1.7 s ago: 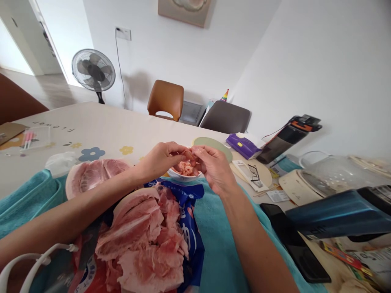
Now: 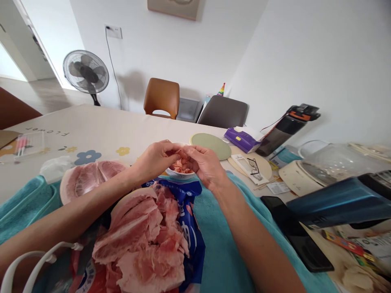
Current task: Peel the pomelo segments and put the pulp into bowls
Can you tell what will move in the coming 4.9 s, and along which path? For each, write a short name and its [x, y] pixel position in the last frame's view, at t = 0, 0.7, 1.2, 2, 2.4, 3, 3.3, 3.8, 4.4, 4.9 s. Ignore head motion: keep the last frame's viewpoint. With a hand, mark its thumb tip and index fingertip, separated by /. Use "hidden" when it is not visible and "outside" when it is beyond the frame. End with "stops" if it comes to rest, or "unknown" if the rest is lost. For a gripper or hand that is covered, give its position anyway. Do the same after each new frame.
left hand: [181, 155]/[185, 157] [182, 153]/[182, 155] [183, 154]/[179, 154] [182, 149]/[184, 155] [179, 149]/[181, 152] [179, 147]/[178, 149] [186, 149]/[185, 155] [187, 151]/[184, 157] [182, 146]/[177, 150] [181, 147]/[180, 151]
right hand: [183, 146]/[182, 151] [185, 152]/[181, 149] [180, 151]/[181, 152] [183, 148]/[184, 148] [189, 145]/[190, 143] [194, 142]/[195, 141] [192, 144]/[192, 142] [187, 146]/[187, 143] [190, 145]/[188, 145] [185, 148]/[184, 143]

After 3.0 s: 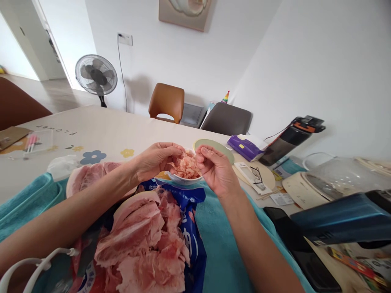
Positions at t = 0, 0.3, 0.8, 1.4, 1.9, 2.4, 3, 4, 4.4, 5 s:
pink pomelo scrap with membrane: hidden hidden hidden hidden hidden hidden hidden hidden [187, 209] [189, 225]
left hand: [185, 153]/[184, 155] [192, 155]/[190, 161] [193, 157]/[190, 162] [188, 152]/[183, 156] [187, 153]/[186, 157] [190, 154]/[188, 157] [188, 174]/[184, 180] [193, 236]/[189, 239] [188, 219]/[203, 212] [190, 232]/[195, 225]
right hand: [201, 149]/[201, 148] [198, 151]/[198, 149] [193, 152]/[194, 149] [195, 152]/[193, 151] [191, 154]/[189, 149] [185, 157]/[185, 157] [196, 152]/[196, 158] [189, 160]/[191, 168] [178, 154]/[178, 159] [175, 160]/[175, 164]

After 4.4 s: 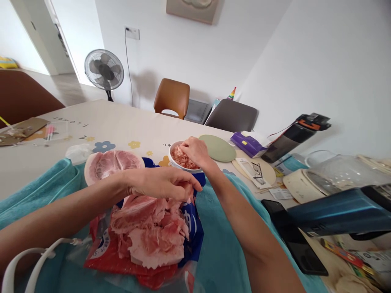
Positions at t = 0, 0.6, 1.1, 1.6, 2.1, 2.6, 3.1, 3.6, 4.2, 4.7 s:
pink pomelo scrap with membrane: [189, 190] [190, 202] [192, 189] [196, 189] [197, 193] [197, 196] [193, 197] [193, 204] [201, 205] [201, 204]
left hand: [189, 198]/[203, 194] [191, 207]/[195, 202] [194, 195]/[192, 188] [197, 189]/[190, 187] [200, 195]/[192, 192] [199, 194]/[194, 193] [196, 205]/[195, 197] [199, 211]/[196, 213] [201, 210]/[206, 199] [204, 208]/[209, 203]
right hand: [182, 146]/[182, 151] [179, 151]/[179, 155] [223, 162]/[217, 164] [194, 197]/[194, 192] [200, 198]/[200, 201] [200, 206]/[199, 211] [197, 205]/[194, 203] [204, 207]/[197, 219] [207, 205]/[203, 217] [205, 204]/[201, 214]

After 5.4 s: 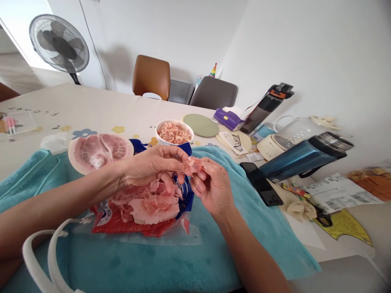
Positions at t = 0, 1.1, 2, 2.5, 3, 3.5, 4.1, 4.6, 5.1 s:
pink pomelo scrap with membrane: [192, 165] [190, 162] [181, 172] [180, 176] [168, 162] [160, 153] [161, 157] [159, 156] [181, 165]
left hand: [189, 166]/[189, 165] [183, 167]/[175, 170] [169, 157]/[170, 158] [182, 178]/[179, 179] [170, 161]/[168, 164] [164, 154]/[160, 155] [165, 156]/[163, 162] [164, 156]/[162, 158] [165, 173]/[168, 170]
right hand: [200, 163]/[202, 173] [195, 164]/[192, 171] [186, 169]/[186, 178] [184, 172]/[183, 179] [179, 171]/[183, 181] [177, 174]/[178, 182] [161, 175]/[160, 171] [160, 175]/[159, 177] [184, 167]/[181, 168]

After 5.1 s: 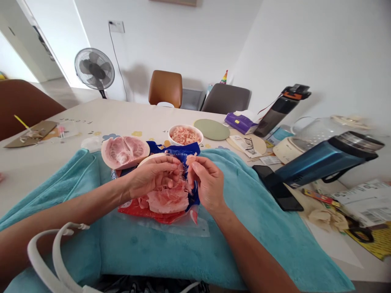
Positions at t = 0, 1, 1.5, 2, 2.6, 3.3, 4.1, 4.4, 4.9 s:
pink pomelo scrap with membrane: [190, 160] [182, 164] [182, 169] [184, 170] [180, 167] [179, 176] [178, 171] [177, 169] [177, 173]
left hand: [176, 168]/[179, 165] [188, 166]/[185, 165] [186, 169]/[184, 169] [187, 170]/[185, 173] [184, 167]/[181, 171] [179, 177]/[176, 182] [178, 169]/[178, 169] [179, 168]/[177, 165] [178, 174]/[179, 171]
right hand: [193, 162]/[190, 164] [188, 167]/[181, 162] [189, 169]/[185, 172] [188, 167]/[188, 172] [187, 171]/[179, 167] [182, 179]/[180, 181] [182, 172]/[180, 171] [183, 169]/[181, 169] [180, 172]/[176, 174]

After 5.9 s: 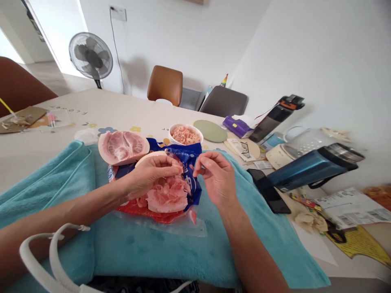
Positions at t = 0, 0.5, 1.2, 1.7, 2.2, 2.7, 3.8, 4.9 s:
pink pomelo scrap with membrane: [180, 168] [171, 164] [169, 169] [169, 169] [170, 171] [170, 174] [172, 169] [170, 173]
left hand: [184, 169]/[177, 170] [176, 164]/[172, 169] [171, 169]/[170, 170] [170, 170]/[170, 166] [171, 171]/[168, 170] [171, 171]/[167, 170] [170, 164]/[172, 162] [173, 174]/[167, 176]
right hand: [201, 157]/[203, 159] [193, 128]/[194, 132] [189, 155]/[185, 156] [172, 170]/[174, 170] [176, 172]/[176, 178] [175, 172]/[170, 177] [177, 171]/[177, 175] [176, 174]/[168, 178]

